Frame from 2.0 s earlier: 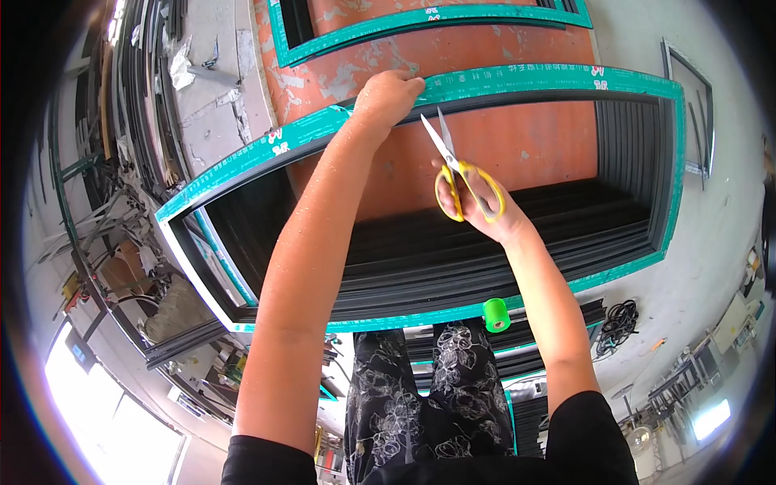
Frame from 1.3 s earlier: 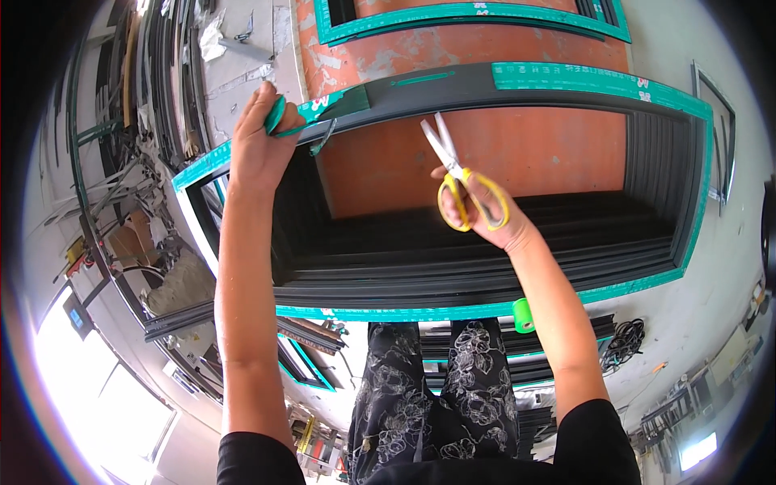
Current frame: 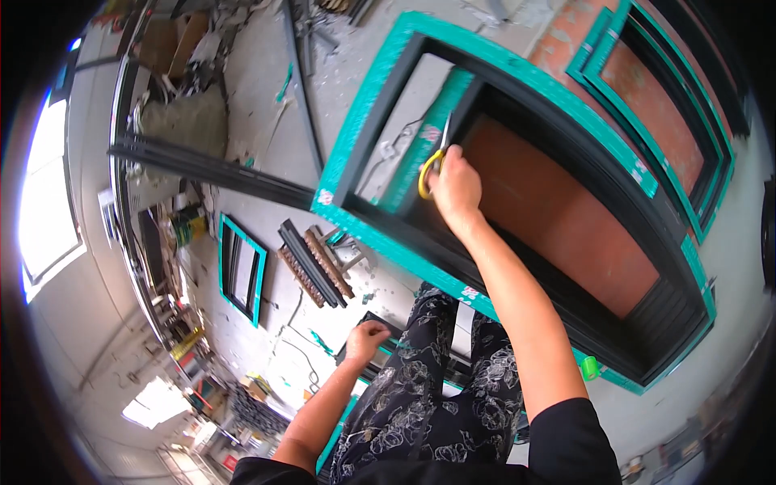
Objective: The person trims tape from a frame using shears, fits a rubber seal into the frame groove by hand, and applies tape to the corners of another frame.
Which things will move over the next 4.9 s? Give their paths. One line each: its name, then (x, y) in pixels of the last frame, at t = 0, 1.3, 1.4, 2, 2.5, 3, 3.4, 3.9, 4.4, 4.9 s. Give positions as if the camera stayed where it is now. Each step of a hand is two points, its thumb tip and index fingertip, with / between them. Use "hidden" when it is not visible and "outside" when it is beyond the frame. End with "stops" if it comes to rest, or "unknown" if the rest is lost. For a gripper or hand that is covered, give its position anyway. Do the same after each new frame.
long dark gray sealing strip: hidden hidden hidden (248, 165) (231, 170) (236, 127) (226, 130) (302, 246) (589, 373) (539, 345)
long dark gray sealing strip: hidden hidden hidden hidden hidden (230, 166) (229, 164) (223, 243) (287, 273) (445, 329)
left hand: (389, 336)/(385, 333) (289, 237)/(290, 237) (276, 195)/(279, 196) (268, 165)/(269, 170) (244, 177)/(241, 162) (232, 168)/(235, 166) (243, 173)/(244, 167) (210, 248)/(203, 246) (142, 304)/(131, 300) (394, 338)/(417, 302)
right hand: (428, 168)/(450, 161) (367, 285)/(371, 275) (340, 289)/(345, 279) (297, 224)/(301, 211) (277, 203)/(280, 195) (290, 205)/(297, 202) (284, 218)/(292, 211) (318, 283)/(333, 266) (572, 376)/(589, 372) (582, 396)/(600, 392)

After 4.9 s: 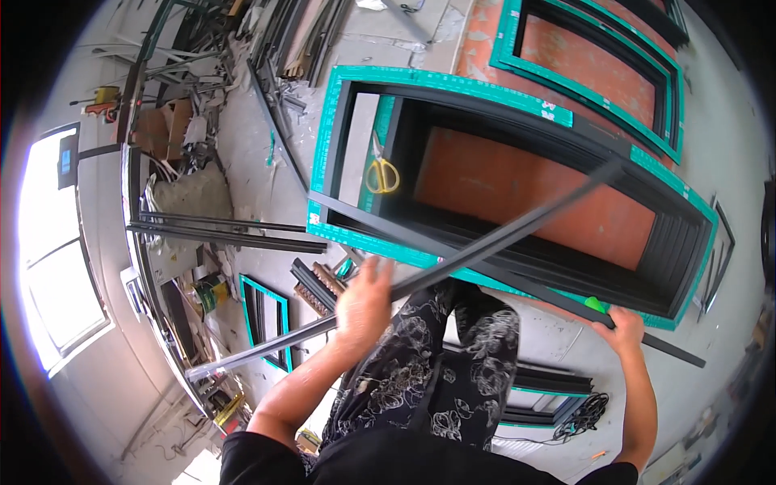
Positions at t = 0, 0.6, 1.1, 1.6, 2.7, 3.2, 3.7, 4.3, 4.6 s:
long dark gray sealing strip: (503, 274) (518, 278) (549, 289) (534, 293) (527, 288) stops
long dark gray sealing strip: (418, 281) (427, 263) (460, 226) (478, 266) (473, 247) (529, 214) (486, 63) (591, 184) (594, 191)
left hand: (381, 299)/(388, 263) (434, 261)/(439, 255) (408, 255)/(410, 240) (412, 258)/(418, 246) (410, 273)/(417, 242) (507, 233)/(509, 210) (457, 128)/(432, 109) (535, 189)/(540, 167) (524, 189)/(543, 170)
right hand: (593, 330)/(611, 322) (586, 297)/(604, 290) (561, 289)/(571, 287) (581, 297)/(582, 299) (599, 292)/(603, 281) (539, 228)/(532, 217) (679, 159)/(670, 144) (625, 196)/(615, 197) (636, 202)/(629, 195)

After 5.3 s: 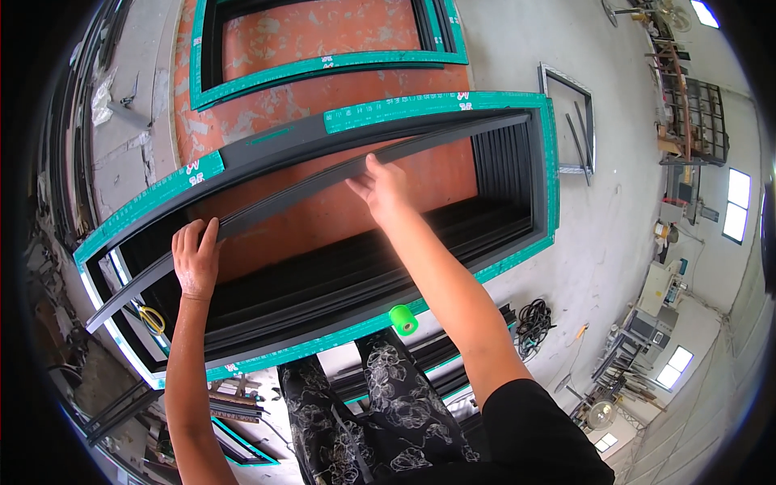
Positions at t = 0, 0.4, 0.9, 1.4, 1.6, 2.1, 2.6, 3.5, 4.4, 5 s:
green roll of clear wrapping film: (403, 320) (403, 320) (403, 320) (403, 320) (403, 320) (403, 320) (403, 320) (420, 318) (437, 307) (449, 292)
long dark window frame with green tape: (333, 230) (333, 230) (333, 230) (333, 230) (333, 230) (333, 230) (333, 230) (302, 232) (318, 242) (322, 248)
long dark gray sealing strip: (358, 312) (358, 312) (358, 312) (358, 312) (358, 312) (358, 312) (358, 312) (334, 326) (349, 324) (377, 304)
long dark gray sealing strip: (303, 189) (298, 180) (269, 181) (263, 169) (263, 169) (257, 171) (262, 167) (256, 167) (276, 187) (261, 193)
left hand: (216, 242)/(214, 219) (216, 227)/(217, 204) (203, 218)/(202, 205) (194, 214)/(170, 184) (189, 210)/(150, 176) (189, 209)/(158, 179) (190, 209)/(159, 180) (269, 360)/(250, 349) (299, 368)/(283, 367) (322, 368)/(305, 368)
right hand: (371, 153)/(363, 159) (373, 145)/(364, 146) (351, 141)/(350, 139) (376, 126)/(368, 126) (381, 127)/(372, 127) (391, 124)/(383, 128) (397, 117)/(392, 124) (420, 307)/(431, 304) (441, 294)/(448, 287) (451, 279)/(454, 274)

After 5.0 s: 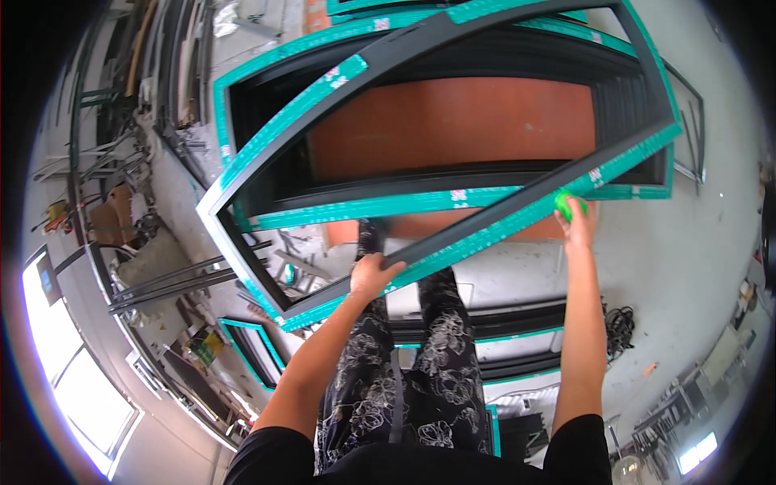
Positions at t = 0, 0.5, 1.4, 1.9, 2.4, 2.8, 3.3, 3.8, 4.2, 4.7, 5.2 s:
green roll of clear wrapping film: (569, 206) (492, 286) (439, 299) (432, 307) (437, 323) (459, 311) (424, 236) (426, 253) (405, 241) (439, 312) (421, 243)
long dark window frame with green tape: (443, 145) (450, 155) (421, 184) stops
long dark gray sealing strip: (485, 218) (509, 214) (477, 246) stops
long dark gray sealing strip: (400, 55) (400, 69) (371, 92) stops
left hand: (405, 268)/(384, 268) (424, 268)/(416, 255) (417, 304)/(420, 283) (406, 306)/(404, 298) (414, 328)/(411, 324) (399, 274)/(396, 275) (420, 252)/(410, 233) (426, 261)/(416, 235) (412, 249)/(403, 236) (435, 312)/(434, 282) (422, 251)/(417, 225)
right hand: (571, 197)/(573, 197) (519, 277)/(488, 263) (463, 289)/(432, 286) (451, 300)/(429, 295) (450, 318)/(431, 309) (472, 304)/(460, 304) (429, 233)/(428, 233) (454, 292)/(450, 295) (420, 279)/(417, 261) (447, 300)/(435, 303) (433, 232)/(426, 234)

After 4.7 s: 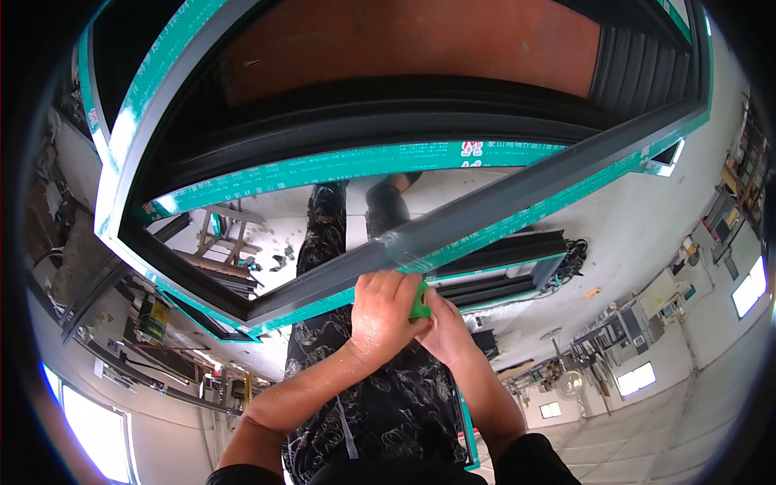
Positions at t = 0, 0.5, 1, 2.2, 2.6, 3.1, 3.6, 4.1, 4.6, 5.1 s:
green roll of clear wrapping film: (418, 301) (383, 197) (412, 311) (427, 300) (420, 330) (440, 321) (399, 345) (290, 397) (275, 251) outside
left hand: (421, 317)/(418, 280) (386, 213)/(377, 175) (414, 320)/(412, 287) (420, 300)/(399, 257) (418, 272)/(390, 229) (401, 294)/(404, 271) (362, 350)/(360, 321) (259, 392)/(246, 386) (141, 220)/(109, 219) outside
right hand: (431, 290)/(410, 287) (400, 183)/(388, 183) (419, 297)/(392, 296) (414, 299)/(423, 284) (397, 335)/(419, 314) (457, 324)/(433, 294) (430, 328)/(400, 301) (302, 398)/(281, 349) (274, 219)/(257, 210) outside

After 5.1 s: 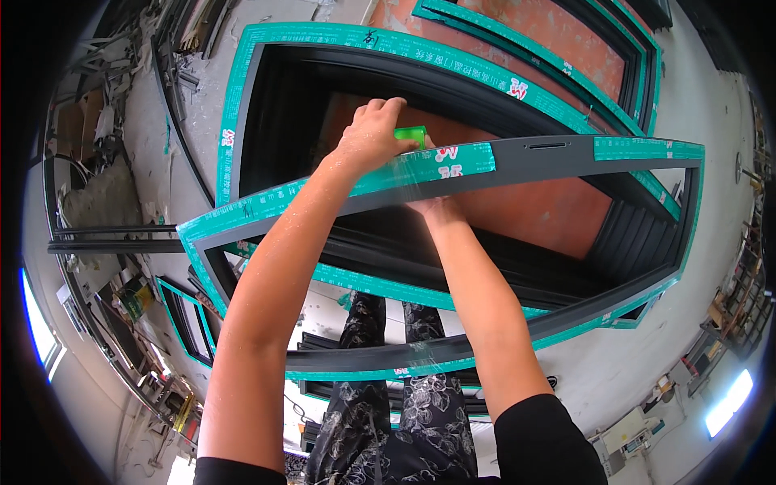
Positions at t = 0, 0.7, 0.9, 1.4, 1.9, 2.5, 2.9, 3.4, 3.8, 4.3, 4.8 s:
green roll of clear wrapping film: (410, 137) (411, 128) (369, 105) (417, 214) (413, 200) (408, 182) (419, 217) (386, 134) (429, 235) (371, 361) (490, 388)
long dark window frame with green tape: (461, 255) (461, 255) (461, 255) (461, 255) (461, 255) (461, 255) (461, 255) (461, 255) (461, 255) (480, 247) (489, 254)
long dark gray sealing strip: (461, 347) (461, 347) (461, 347) (461, 347) (461, 347) (461, 347) (461, 347) (461, 347) (461, 347) (503, 339) (502, 338)
long dark gray sealing strip: (467, 184) (467, 184) (467, 184) (467, 184) (467, 184) (467, 184) (467, 184) (467, 184) (467, 184) (485, 180) (487, 174)
left hand: (408, 140)/(399, 105) (415, 142)/(392, 136) (363, 92)/(375, 112) (413, 232)/(408, 196) (437, 159)/(413, 146) (413, 192)/(401, 163) (393, 144)/(389, 126) (405, 160)/(391, 120) (434, 185)/(419, 126) (444, 177)/(416, 132) (434, 193)/(427, 138)
right hand: (426, 136)/(406, 138) (401, 188)/(393, 154) (399, 194)/(386, 158) (452, 193)/(414, 196) (436, 160)/(428, 164) (442, 190)/(389, 204) (438, 205)/(419, 203) (431, 191)/(410, 198) (438, 225)/(428, 221) (352, 395)/(355, 330) (488, 394)/(486, 376)

